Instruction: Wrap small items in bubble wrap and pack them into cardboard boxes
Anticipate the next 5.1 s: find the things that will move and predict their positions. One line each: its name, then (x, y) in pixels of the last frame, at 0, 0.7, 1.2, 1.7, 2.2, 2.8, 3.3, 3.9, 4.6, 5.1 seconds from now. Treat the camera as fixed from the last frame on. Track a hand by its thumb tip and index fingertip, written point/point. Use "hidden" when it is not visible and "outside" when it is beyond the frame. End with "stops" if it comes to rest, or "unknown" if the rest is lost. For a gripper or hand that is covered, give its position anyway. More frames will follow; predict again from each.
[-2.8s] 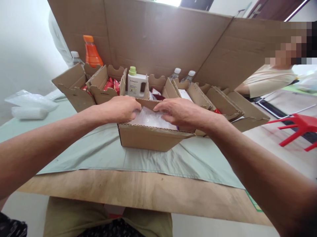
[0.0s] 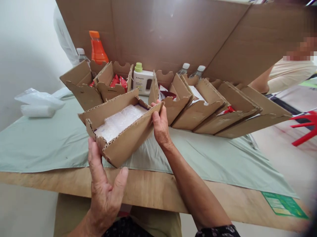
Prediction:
cardboard box with bubble-wrapped contents: (123, 126) (128, 124) (136, 117) (142, 98) (143, 91) stops
left hand: (126, 167)/(93, 142) (145, 182)/(127, 158) (151, 169)/(141, 146) (157, 132)/(151, 112) (148, 135)/(151, 130) (142, 155)/(145, 144) (143, 154)/(145, 142) (141, 153)/(144, 145) (140, 152)/(143, 147) (140, 151)/(142, 148)
right hand: (153, 110)/(155, 98) (152, 120)/(151, 110) unknown

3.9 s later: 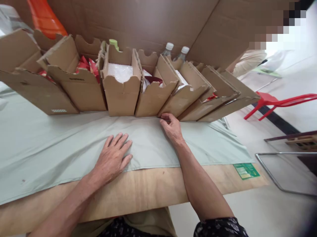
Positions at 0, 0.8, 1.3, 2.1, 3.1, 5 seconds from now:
cardboard box with red snack bags: (79, 74) (79, 74) (79, 74) (68, 80) (140, 141) (157, 116)
left hand: (128, 153)/(131, 143) (127, 152)/(130, 145) (126, 151)/(128, 146) (47, 128)/(46, 123) (83, 143)/(93, 141) outside
right hand: (162, 119)/(161, 117) (200, 120)/(207, 115) (157, 123)/(155, 121) (83, 88)/(78, 91) (163, 171)/(164, 157) unknown

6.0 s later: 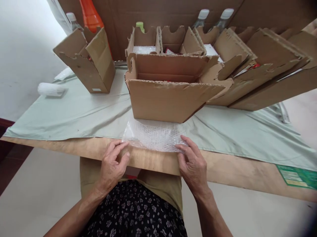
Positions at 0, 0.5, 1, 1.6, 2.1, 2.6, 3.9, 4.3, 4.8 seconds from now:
bubble wrap sheet: (154, 136) (158, 139) (157, 140) (156, 142) (155, 144) (156, 148) (152, 164) (154, 154) (154, 151)
left hand: (126, 150)/(128, 143) (151, 149)/(155, 136) (133, 152)/(134, 137) (135, 152)/(138, 146) (132, 149)/(133, 142) (133, 154)/(135, 139) (135, 163)/(146, 159) (141, 169)/(146, 155) (145, 162)/(151, 150)
right hand: (184, 151)/(176, 146) (160, 145)/(156, 135) (184, 156)/(185, 146) (180, 157)/(179, 155) (177, 146)/(176, 139) (184, 147)/(183, 153) (167, 196)/(158, 191) (163, 167)/(161, 167) (166, 174)/(158, 168)

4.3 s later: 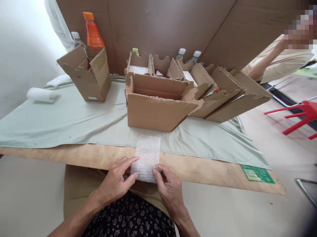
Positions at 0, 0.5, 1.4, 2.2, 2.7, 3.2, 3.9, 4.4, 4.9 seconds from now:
cardboard box with red snack bags: (159, 103) (159, 103) (159, 103) (159, 103) (160, 101) (161, 98) (129, 100) (132, 106) (117, 95)
bubble wrap sheet: (147, 158) (146, 159) (141, 154) (197, 117) (153, 111) (124, 106) stops
left hand: (135, 172)/(140, 159) (139, 166)/(145, 154) (134, 155)/(133, 144) (140, 109)/(142, 82) (143, 109)/(152, 108) (132, 114)/(125, 91) (116, 134)/(110, 121) (104, 118)/(106, 109) (105, 106)/(102, 98)
right hand: (155, 169)/(153, 169) (158, 177)/(151, 171) (148, 153)/(144, 149) (202, 131)/(202, 125) (171, 95)/(178, 101) unknown

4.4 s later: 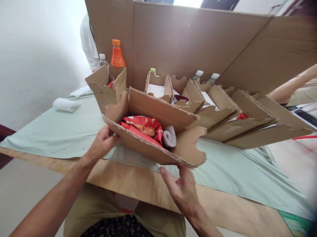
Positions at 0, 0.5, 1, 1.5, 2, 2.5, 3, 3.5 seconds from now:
cardboard box with red snack bags: (151, 130) (134, 114) (136, 113) (129, 108) (129, 100) (132, 94) stops
left hand: (119, 136)/(121, 127) (121, 124)/(118, 114) unknown
right hand: (161, 167)/(166, 154) (155, 143)/(158, 130) (141, 141)/(148, 143) (136, 133)/(143, 133) (140, 130)/(139, 131) (141, 129)/(140, 132) (141, 129)/(140, 131) (106, 97)/(104, 83)

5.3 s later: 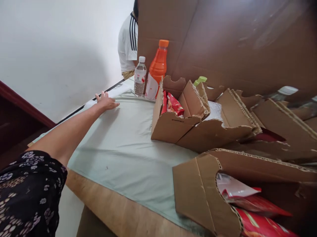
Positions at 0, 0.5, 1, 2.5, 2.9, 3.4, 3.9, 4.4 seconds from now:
bubble wrap sheet: (112, 94) (123, 87) (138, 195) hidden hidden hidden outside outside
left hand: (119, 104)/(116, 102) (119, 100)/(120, 99) (116, 212)/(118, 202) unknown

